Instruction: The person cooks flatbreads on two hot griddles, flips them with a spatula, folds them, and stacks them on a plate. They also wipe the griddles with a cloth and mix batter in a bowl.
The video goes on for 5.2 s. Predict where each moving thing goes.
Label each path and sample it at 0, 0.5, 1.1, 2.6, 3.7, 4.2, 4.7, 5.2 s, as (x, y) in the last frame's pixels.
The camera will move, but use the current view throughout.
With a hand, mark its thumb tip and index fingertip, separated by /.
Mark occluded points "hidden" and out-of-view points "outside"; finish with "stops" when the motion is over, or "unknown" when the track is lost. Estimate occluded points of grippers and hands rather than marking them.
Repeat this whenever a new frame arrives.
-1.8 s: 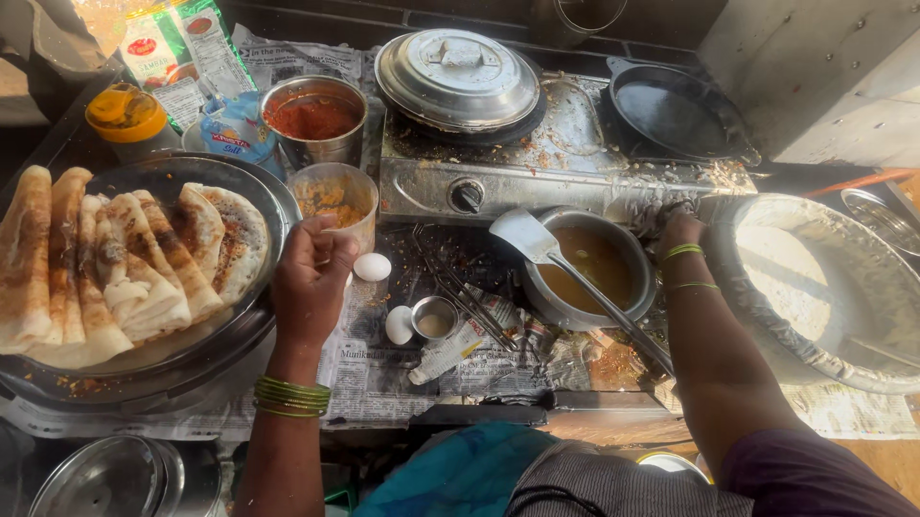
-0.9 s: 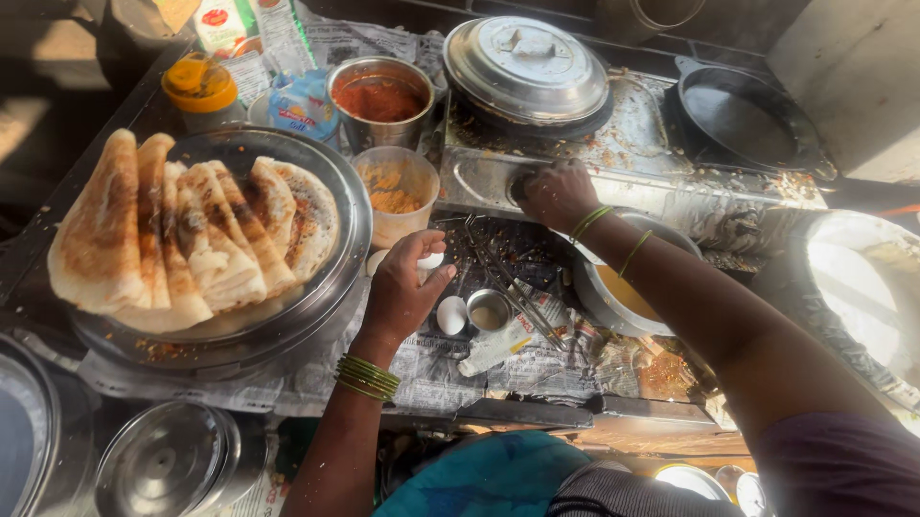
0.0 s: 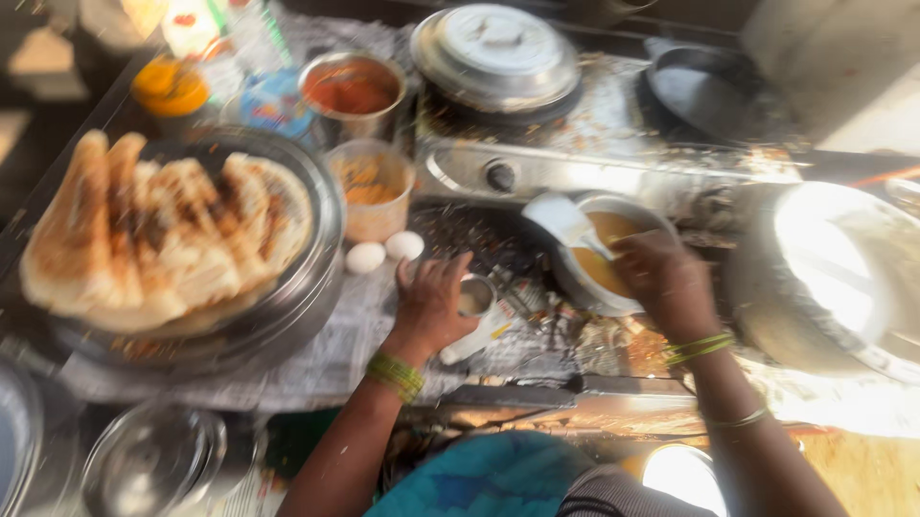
small steel tumbler: (473, 296) (577, 222) (701, 71) (724, 57) stops
large metal batter pot: (834, 280) (834, 280) (834, 280) (834, 280) (858, 248) (870, 254) (893, 260) (871, 258)
long steel ladle: (891, 359) (891, 359) hidden outside outside stops
left hand: (478, 320)/(469, 255) (579, 252)/(568, 172) (575, 179)/(557, 127) (835, 283)/(789, 208) (780, 195)/(780, 197) (789, 200)/(791, 201) (718, 161)/(689, 151) (511, 206)/(500, 196)
right hand: (610, 263)/(611, 244) (601, 238)/(597, 229) (716, 72)/(719, 69) outside (804, 253)/(805, 252) (912, 345)/outside (861, 271)/(850, 261) (663, 220)/(659, 220)

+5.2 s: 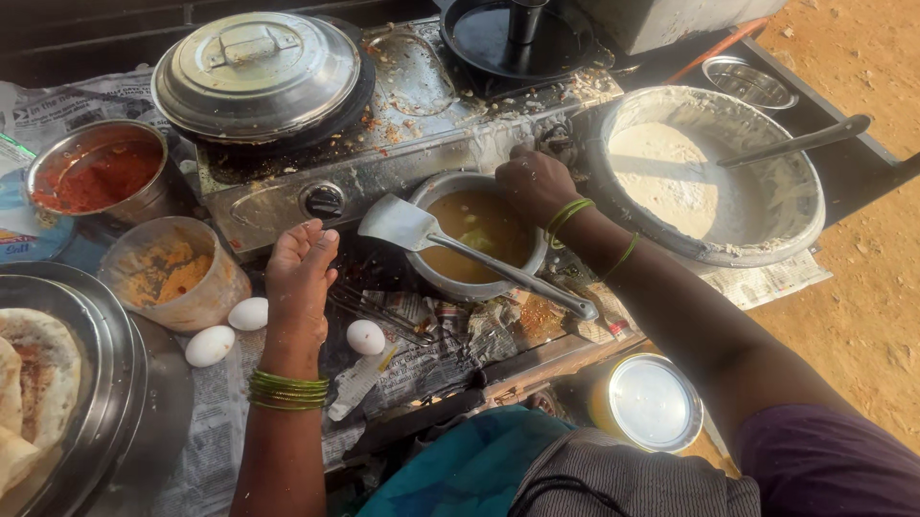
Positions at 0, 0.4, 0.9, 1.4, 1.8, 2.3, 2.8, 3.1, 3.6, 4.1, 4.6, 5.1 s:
large metal batter pot: (704, 178) (704, 178) (704, 178) (704, 178) (704, 178) (711, 150) (706, 147) (712, 149) (700, 147) (693, 156) stops
long steel ladle: (793, 145) (793, 145) (793, 145) (739, 168) (788, 135) (797, 207) (739, 118) (774, 206) (729, 155) (696, 177) (774, 205) (722, 161)
left hand: (332, 232)/(324, 222) (351, 249)/(350, 239) (480, 202)/(484, 184) (496, 208)/(485, 200) (600, 149)/(574, 137) (628, 147)/(619, 135) (629, 150)/(604, 120) (633, 151)/(602, 108) (634, 188)/(595, 107) (631, 204)/(585, 111) stops
right hand: (512, 186)/(510, 187) (480, 229)/(486, 235) (587, 174)/(563, 166) (786, 171)/(795, 148) (908, 97)/(882, 104) (880, 176)/(879, 187) (786, 107)/(790, 122) (833, 186)/(832, 198) (768, 143)/(768, 143) (737, 163)/(732, 176) (817, 195)/(804, 209) (747, 167)/(754, 168)

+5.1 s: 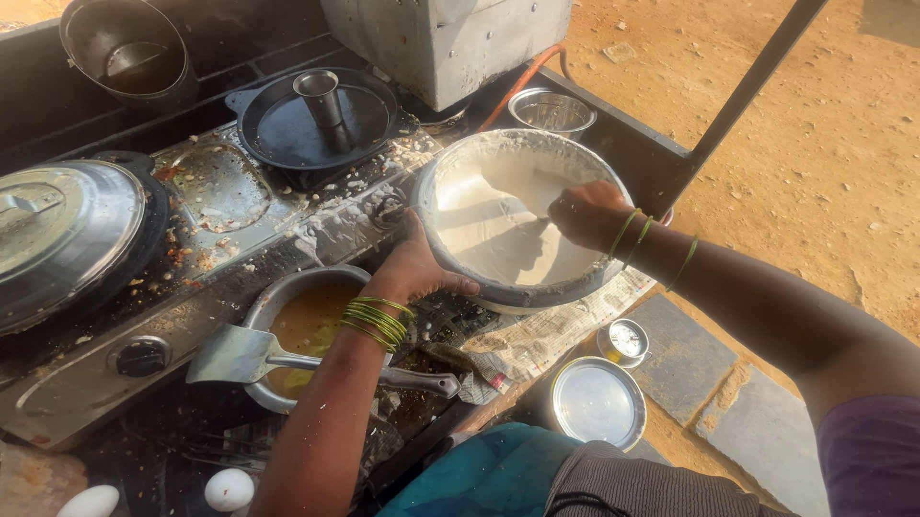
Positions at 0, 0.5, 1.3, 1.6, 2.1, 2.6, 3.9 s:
long steel ladle: (540, 224) (523, 235) (507, 237) (527, 200) (586, 153) stops
left hand: (473, 290)/(403, 208) (475, 285)/(408, 198) (475, 289)/(405, 197) (479, 290)/(408, 197) (479, 289)/(413, 195) (488, 291)/(410, 197) (414, 226)/(396, 215)
right hand: (563, 223)/(570, 221) (547, 224)/(540, 225) (536, 235)/(522, 233) (547, 193)/(548, 200) (626, 256)/(613, 251) (604, 280)/(591, 277) (433, 233)/(417, 203)

